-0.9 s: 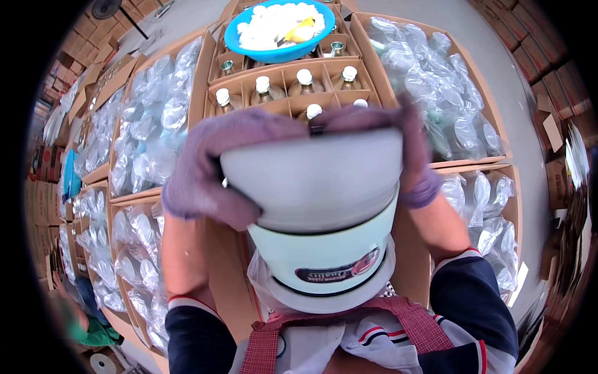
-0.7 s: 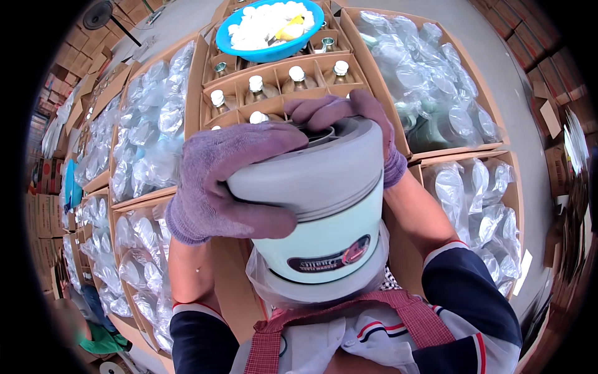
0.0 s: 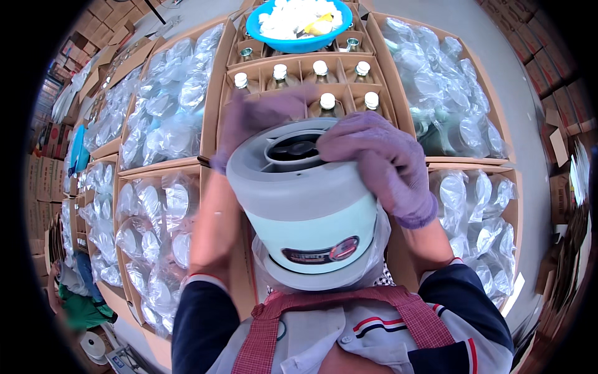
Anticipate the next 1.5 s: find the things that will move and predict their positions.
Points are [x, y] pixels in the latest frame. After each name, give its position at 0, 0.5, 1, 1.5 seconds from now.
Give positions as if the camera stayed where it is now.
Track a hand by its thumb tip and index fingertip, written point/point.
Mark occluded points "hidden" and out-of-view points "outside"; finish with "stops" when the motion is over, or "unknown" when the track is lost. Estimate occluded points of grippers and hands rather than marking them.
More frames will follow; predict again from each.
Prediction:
mint green and gray thermos jug: [308, 202] [327, 209] [371, 255] [389, 358]
left hand: [231, 109]/[286, 122] [281, 135]/[304, 114] [382, 212]/[388, 187] outside
right hand: [378, 167]/[343, 151] [408, 124]/[346, 120] [429, 177]/[397, 153] [453, 331]/[459, 318]

